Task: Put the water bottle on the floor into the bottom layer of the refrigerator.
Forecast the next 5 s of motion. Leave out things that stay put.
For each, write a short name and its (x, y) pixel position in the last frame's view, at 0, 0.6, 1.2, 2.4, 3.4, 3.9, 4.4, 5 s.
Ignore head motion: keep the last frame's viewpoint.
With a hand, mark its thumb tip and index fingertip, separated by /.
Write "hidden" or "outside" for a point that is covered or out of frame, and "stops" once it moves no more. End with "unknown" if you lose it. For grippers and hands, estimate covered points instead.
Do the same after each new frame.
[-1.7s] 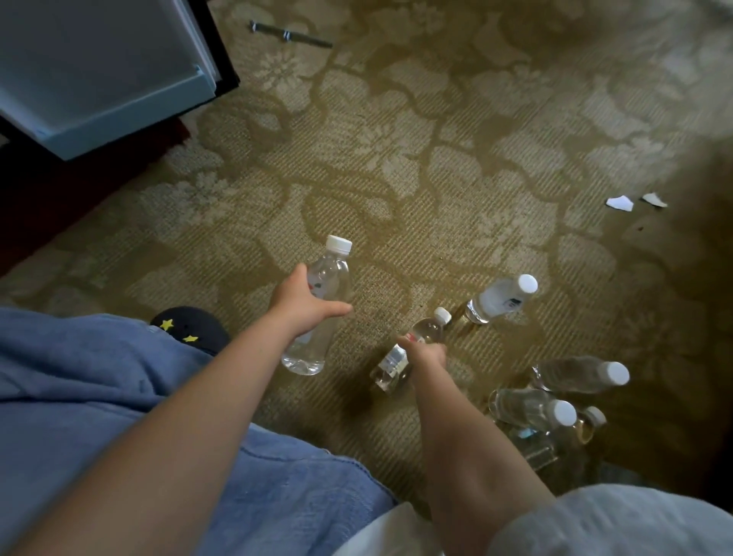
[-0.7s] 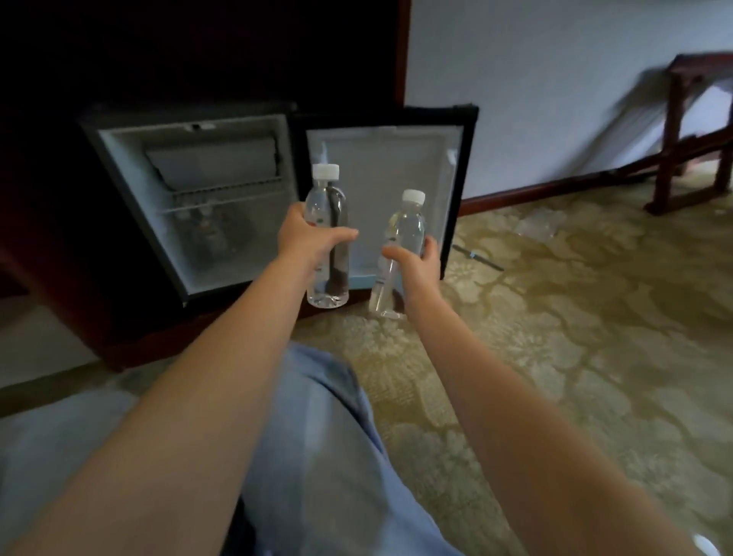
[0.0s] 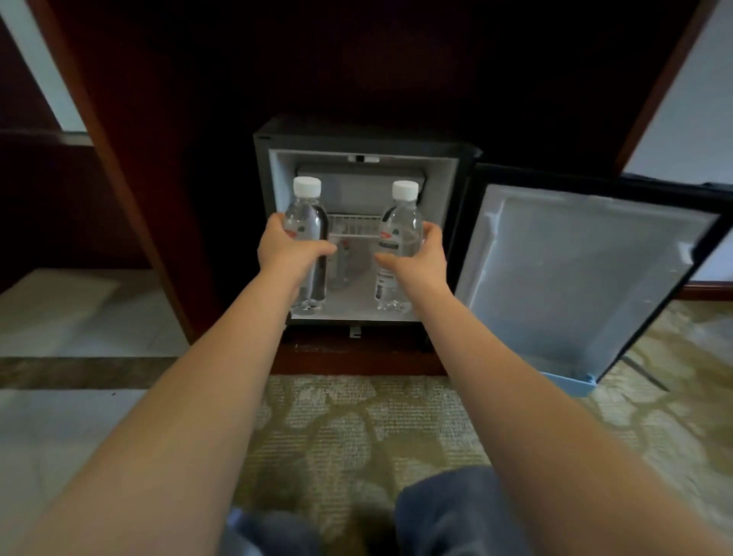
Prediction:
clear water bottle with white cap: (306, 246) (323, 270) (329, 280) (328, 277) (331, 276) (360, 261) (355, 258) (353, 259)
clear water bottle with white cap: (399, 246) (370, 269) (362, 266) (359, 249) (358, 239) stops
left hand: (336, 245)/(299, 221) (344, 269)/(315, 254) (345, 283)/(325, 268) (340, 287)/(325, 275) (317, 262)/(326, 269) (330, 254)/(334, 260) (330, 254)/(334, 261) (354, 267)/(349, 273)
right hand: (375, 251)/(411, 224) (360, 281)/(382, 261) (351, 279)/(373, 261) (355, 264)/(370, 263) (322, 296)/(334, 280) (352, 279)/(366, 270) (347, 276)/(362, 267) (370, 277)/(370, 279)

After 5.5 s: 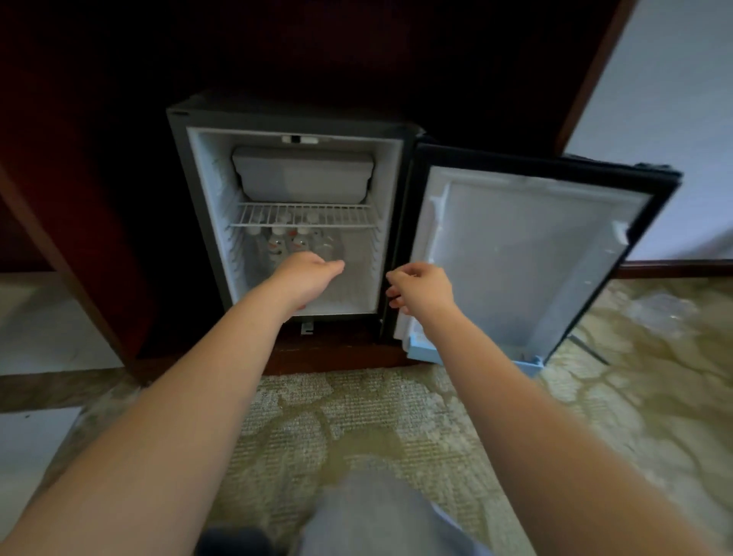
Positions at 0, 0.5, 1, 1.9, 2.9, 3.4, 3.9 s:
left hand: (342, 257)/(328, 270) (561, 385)/(551, 407) outside outside outside outside outside
right hand: (393, 273)/(392, 280) (592, 413)/(586, 419) outside outside outside unknown

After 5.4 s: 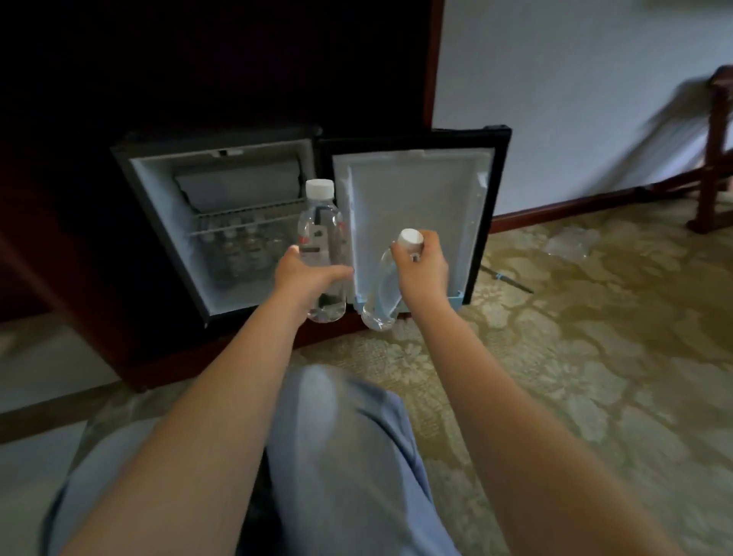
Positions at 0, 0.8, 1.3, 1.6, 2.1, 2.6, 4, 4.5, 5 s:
clear water bottle with white cap: (323, 251) (229, 247) (243, 255) (245, 259) (251, 260) (251, 258) (253, 256) (277, 247) (276, 244)
clear water bottle with white cap: (392, 281) (278, 248) (271, 257) (271, 251) (274, 251) (282, 246) (269, 227) stops
left hand: (360, 267)/(315, 249) (254, 252)/(232, 247) (264, 260)/(245, 258) (265, 266)/(245, 263) (272, 269)/(255, 266) (268, 268)/(255, 265) (251, 286)/(247, 278) (260, 287)/(252, 280) (262, 288)/(251, 282)
right hand: (397, 239)/(407, 236) (276, 224)/(282, 218) (269, 243)/(273, 237) (269, 236)/(271, 231) (280, 268)/(294, 255) (280, 268)/(291, 259) (249, 270)/(262, 257) (273, 257)/(285, 246) (273, 255)/(286, 249)

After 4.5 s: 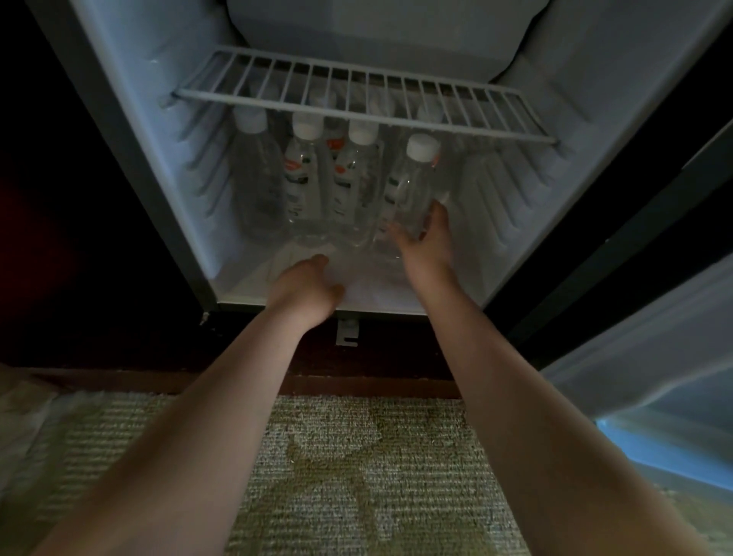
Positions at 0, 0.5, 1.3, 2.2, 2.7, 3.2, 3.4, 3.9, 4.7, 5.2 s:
left hand: (341, 276)/(326, 249) (344, 280)/(323, 253) (373, 305)/(357, 300) unknown
right hand: (388, 218)/(418, 198) (386, 210)/(414, 204) (394, 283)/(398, 287) unknown

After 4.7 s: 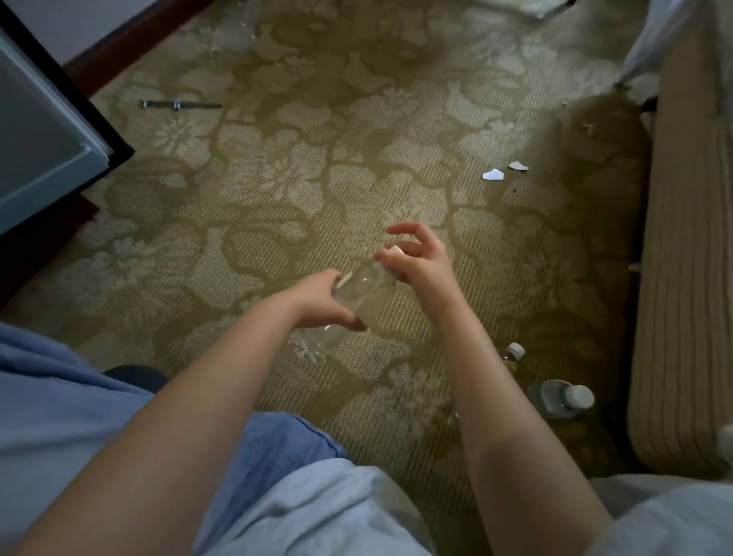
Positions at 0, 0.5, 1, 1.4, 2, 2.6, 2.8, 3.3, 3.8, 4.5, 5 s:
clear water bottle with white cap: (349, 303) (373, 316) (390, 313) (375, 301) (180, 223) outside outside outside outside outside outside
clear water bottle with white cap: (508, 360) (508, 360) (480, 364) (449, 351) (268, 233) outside outside outside outside outside outside
left hand: (367, 329)/(351, 289) (378, 343)/(365, 311) (387, 341)/(377, 307) (373, 331)/(361, 296) (222, 251)/(195, 222) outside outside outside outside outside outside
right hand: (377, 252)/(385, 235) (459, 345)/(498, 349) (462, 359)/(494, 370) (429, 346)/(450, 354) (265, 257)/(288, 227) outside outside outside outside outside outside

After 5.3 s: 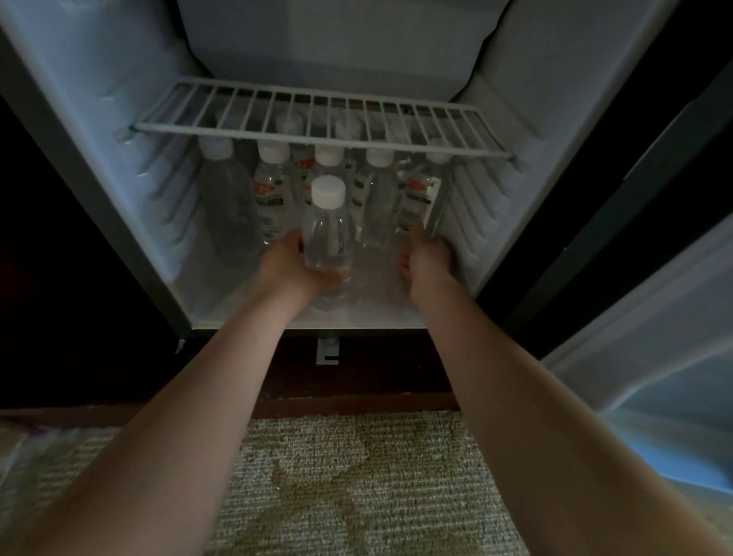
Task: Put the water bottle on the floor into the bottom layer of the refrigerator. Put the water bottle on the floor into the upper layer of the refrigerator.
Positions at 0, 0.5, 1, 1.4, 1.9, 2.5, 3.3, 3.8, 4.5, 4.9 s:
clear water bottle with white cap: (328, 241) (329, 239) (328, 244) (413, 244) (425, 211) stops
clear water bottle with white cap: (421, 201) (418, 191) (415, 179) (415, 179) (415, 179) (415, 179) (415, 179) (415, 179) hidden hidden
left hand: (351, 265)/(323, 235) (349, 267)/(322, 239) (303, 280)/(318, 277) (313, 282)/(324, 301) (329, 295)/(333, 316) (327, 305)/(325, 314) (331, 298)/(326, 308) (360, 391)/(336, 386) unknown
right hand: (412, 216)/(402, 242) (403, 218)/(398, 237) (308, 268)/(335, 233) (387, 258)/(422, 242) (403, 228)/(435, 215) (377, 275)/(394, 257) (358, 322)/(366, 321) (446, 411)/(446, 390) unknown

